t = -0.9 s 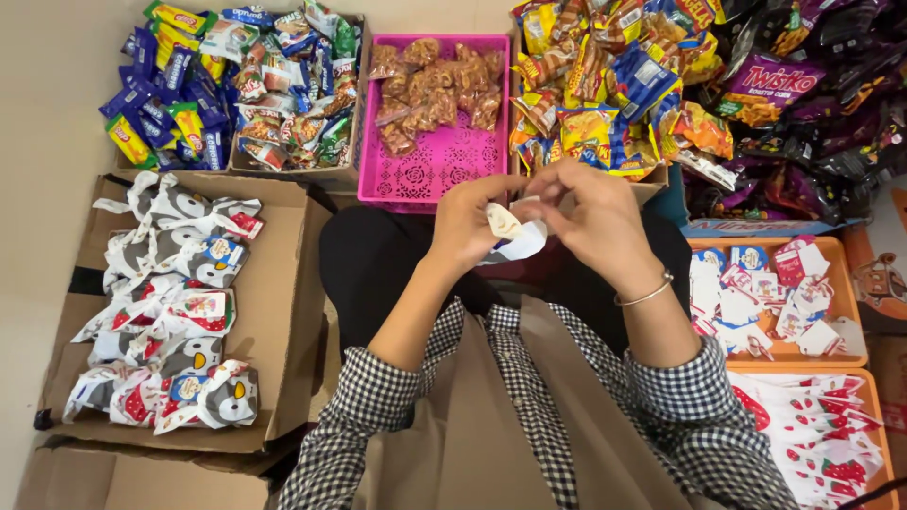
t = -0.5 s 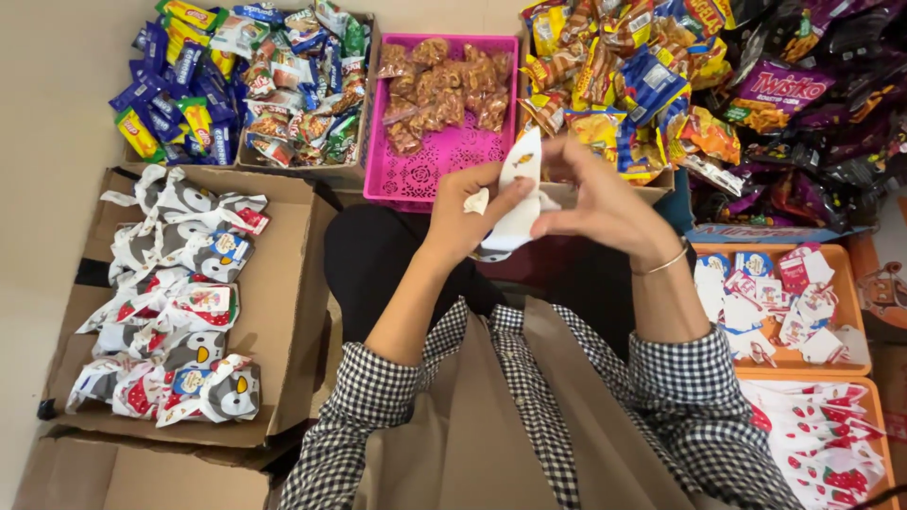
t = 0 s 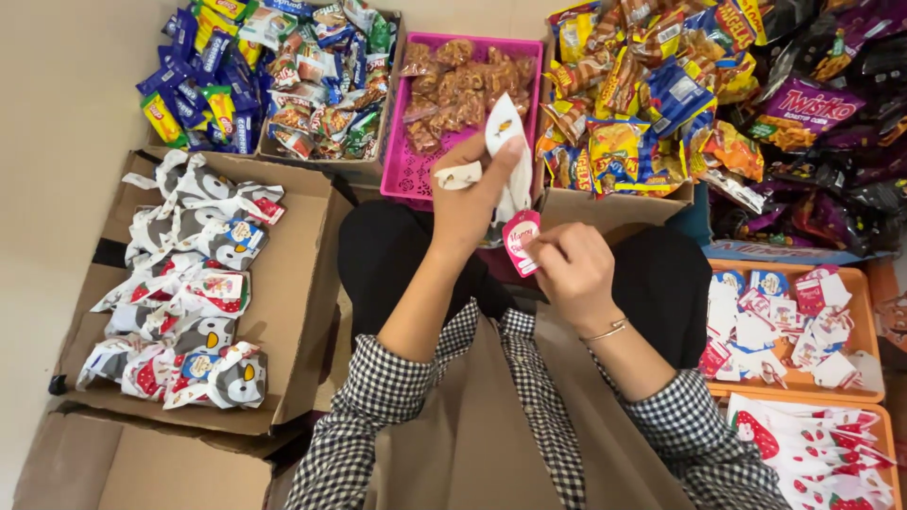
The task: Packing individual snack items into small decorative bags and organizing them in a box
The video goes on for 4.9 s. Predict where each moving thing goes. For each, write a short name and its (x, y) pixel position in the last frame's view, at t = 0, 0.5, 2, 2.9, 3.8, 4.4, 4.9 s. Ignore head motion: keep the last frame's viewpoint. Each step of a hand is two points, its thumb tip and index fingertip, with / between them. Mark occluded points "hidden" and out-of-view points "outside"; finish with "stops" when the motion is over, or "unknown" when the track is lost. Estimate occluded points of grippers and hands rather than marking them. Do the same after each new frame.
penguin-print treat bag: (497, 198) (490, 211) (470, 227) (480, 233) (438, 236) (318, 260) (250, 302)
pink and white gift tag: (522, 242) (545, 232) hidden hidden hidden hidden (274, 284)
left hand: (518, 148)/(514, 148) (515, 159)/(510, 165) (454, 174)/(435, 155) (463, 187)/(461, 180) (450, 227)/(438, 198) (340, 256)/(321, 241) (253, 282)/(241, 277)
right hand: (526, 243)/(533, 252) (536, 167)/(501, 168) (476, 188)/(477, 182) (476, 215)/(469, 198) (444, 198)/(441, 192) (340, 225)/(328, 226) (350, 287)/(335, 259)

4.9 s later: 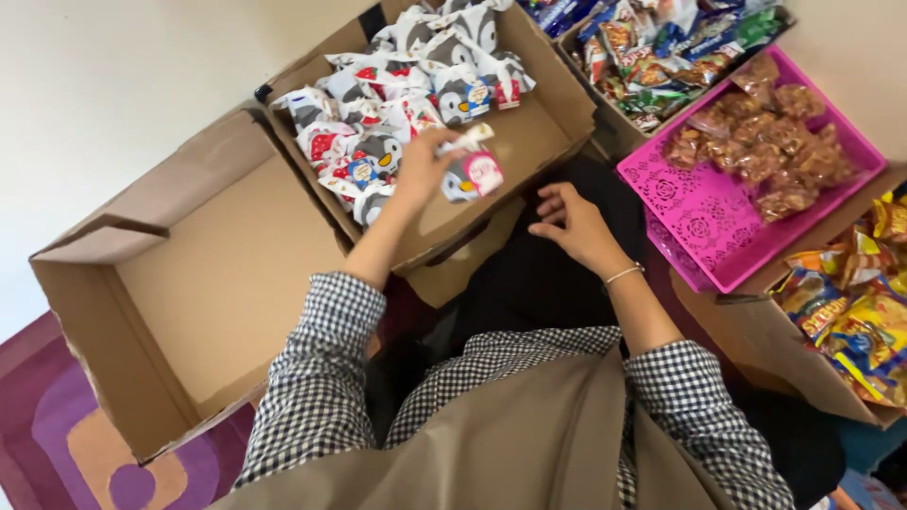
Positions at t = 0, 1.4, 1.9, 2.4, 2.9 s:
penguin-print treat bag: (462, 173) (415, 167) (410, 170) (417, 172) (448, 177)
pink and white gift tag: (483, 173) (430, 148) stops
left hand: (467, 155)/(461, 142) (423, 176)/(428, 173) (390, 226)/(418, 180) (415, 197)/(423, 178) (648, 215)/(649, 212)
right hand: (533, 229)/(541, 195) (555, 228)/(553, 217) (554, 228)/(553, 219) (558, 230)/(556, 222) (637, 267)/(636, 260)

